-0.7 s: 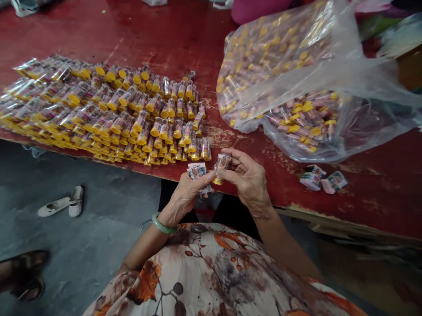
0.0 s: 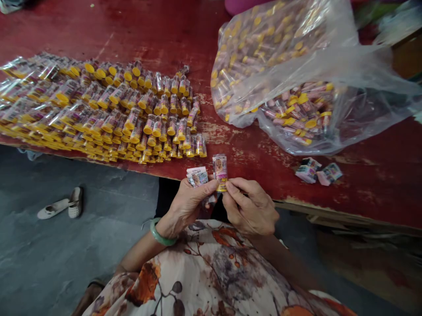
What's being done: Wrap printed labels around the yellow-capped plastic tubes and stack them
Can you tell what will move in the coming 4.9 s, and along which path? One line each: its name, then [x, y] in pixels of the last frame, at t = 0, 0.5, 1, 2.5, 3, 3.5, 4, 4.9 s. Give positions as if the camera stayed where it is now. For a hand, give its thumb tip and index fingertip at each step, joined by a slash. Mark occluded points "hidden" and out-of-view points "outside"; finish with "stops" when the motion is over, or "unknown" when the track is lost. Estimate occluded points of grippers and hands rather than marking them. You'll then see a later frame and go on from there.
stack of printed labels: [197, 176] [197, 174] [195, 124] [192, 136] [200, 148] [200, 147] [180, 149] [205, 157]
left hand: [219, 180]/[215, 182] [218, 177]/[214, 179] [184, 127]/[191, 121] [181, 139]/[189, 135] [188, 146]/[189, 148] [187, 145]/[191, 147] [181, 131]/[195, 135] [224, 156]/[211, 152]
right hand: [227, 190]/[220, 184] [219, 178]/[224, 162] [201, 134]/[206, 131] [199, 128]/[200, 124] [188, 104]/[185, 113] unknown

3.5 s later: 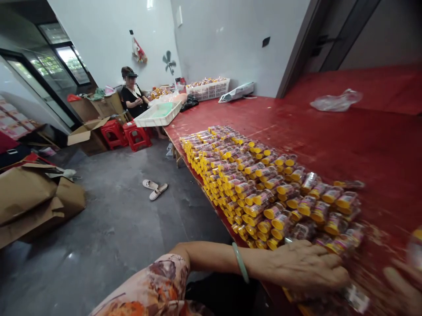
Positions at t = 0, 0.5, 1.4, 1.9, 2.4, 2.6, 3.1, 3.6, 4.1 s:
stack of printed labels: [356, 298] [343, 285] outside outside outside outside outside outside outside
left hand: [332, 273]/[330, 276] [374, 278]/[388, 296] outside outside outside outside outside outside outside

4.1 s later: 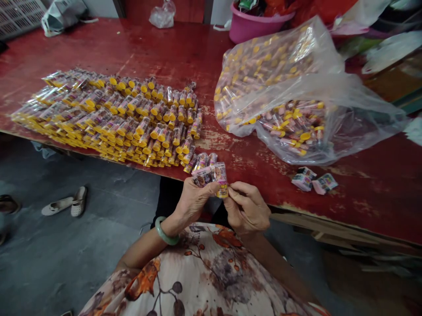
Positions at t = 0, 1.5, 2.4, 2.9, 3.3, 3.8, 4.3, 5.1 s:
stack of printed labels: [203, 176] [198, 171] [190, 171] [194, 178] [194, 177] [189, 172] [186, 173] [215, 167]
yellow-capped plastic tube: [221, 180] [213, 174] [206, 173] [212, 179] [212, 178] [208, 170] [197, 115] hidden
left hand: [220, 180]/[219, 177] [213, 171]/[217, 173] [206, 174]/[209, 174] [213, 184]/[211, 180] [212, 183]/[211, 179] [205, 174]/[206, 171] [195, 167]/[199, 168] [227, 167]/[219, 165]
right hand: [227, 193]/[224, 191] [217, 172]/[221, 160] [211, 185]/[215, 165] [220, 196]/[214, 187] [220, 195]/[214, 188] [205, 163]/[211, 152] [193, 116]/[199, 120] [268, 121]/[270, 118]

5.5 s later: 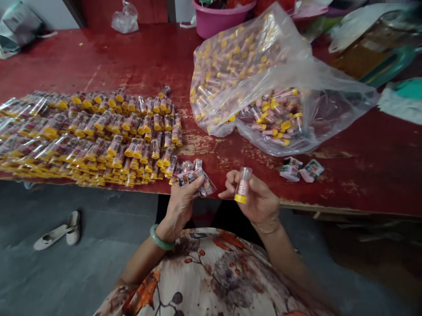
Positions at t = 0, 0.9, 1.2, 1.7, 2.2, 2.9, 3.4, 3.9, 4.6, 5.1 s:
stack of printed labels: [194, 180] [187, 191] [186, 191] [193, 195] [192, 194] [192, 193] [189, 193] [191, 197] [173, 187] [165, 189]
yellow-capped plastic tube: [243, 185] [218, 208] [210, 204] [214, 205] [211, 200] [210, 196] [208, 196] [210, 200] [190, 182] hidden
left hand: [205, 177]/[199, 174] [201, 188]/[199, 186] [201, 190]/[200, 190] [208, 202]/[208, 197] [208, 199]/[207, 196] [208, 196]/[208, 195] [206, 195]/[206, 192] [211, 201]/[209, 196] [186, 186]/[191, 188] [172, 183]/[175, 179]
right hand: [251, 178]/[240, 179] [212, 210]/[221, 204] [209, 219]/[214, 204] [225, 213]/[222, 211] [224, 211]/[219, 214] [223, 208]/[217, 210] [222, 213]/[220, 209] [222, 210]/[214, 210] [193, 196]/[197, 183] unknown

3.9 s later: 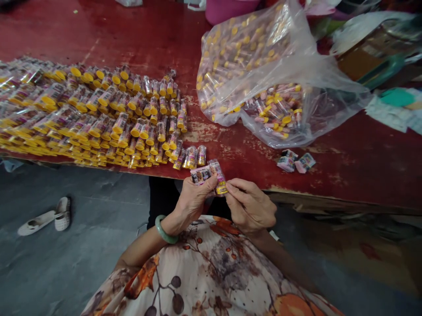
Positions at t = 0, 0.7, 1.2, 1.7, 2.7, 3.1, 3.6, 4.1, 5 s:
stack of printed labels: [200, 175] [182, 165] [172, 168] [202, 168] [195, 166] [195, 166] [196, 165] [202, 168] [187, 187]
yellow-capped plastic tube: [219, 178] [199, 161] hidden hidden hidden hidden hidden hidden hidden
yellow-capped plastic tube: hidden hidden hidden hidden [221, 187] [235, 184] [244, 188] [246, 194] [218, 199]
left hand: [221, 177]/[217, 175] [198, 162]/[200, 168] [181, 162]/[182, 159] [219, 170]/[214, 169] [212, 168]/[205, 162] [212, 165]/[207, 163] [214, 167]/[206, 162] [218, 166]/[209, 164] unknown
right hand: [228, 189]/[224, 186] [202, 174]/[206, 163] unknown

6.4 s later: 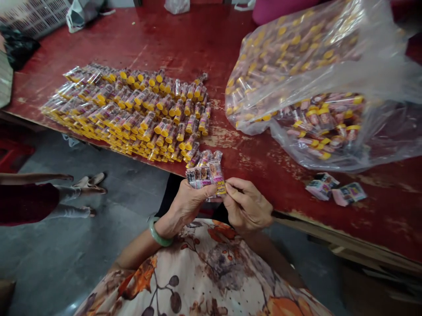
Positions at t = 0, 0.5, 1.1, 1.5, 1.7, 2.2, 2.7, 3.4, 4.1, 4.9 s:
stack of printed labels: [198, 176] [200, 174] [190, 165] [170, 150] [176, 158] [193, 160] [190, 162] [182, 169] [175, 171] [170, 175]
yellow-capped plastic tube: [218, 179] [217, 176] [206, 168] [209, 101] [201, 102] hidden hidden hidden hidden hidden
yellow-capped plastic tube: hidden hidden hidden hidden hidden hidden [275, 146] [203, 187] [210, 192] [200, 188]
left hand: [220, 186]/[216, 177] [219, 184]/[216, 178] [207, 176]/[207, 174] [180, 147]/[189, 153] [184, 154]/[192, 157] [203, 161]/[204, 164] [198, 160]/[197, 157] [193, 170]/[195, 165] [187, 167]/[187, 163] [183, 173]/[185, 170]
right hand: [228, 191]/[221, 188] [227, 191]/[221, 186] [207, 172]/[210, 157] [208, 102]/[214, 99] [202, 96]/[206, 94] [272, 108]/[273, 112] [281, 138]/[274, 144] [199, 171]/[200, 176] [221, 189]/[219, 185] [208, 200]/[208, 194]

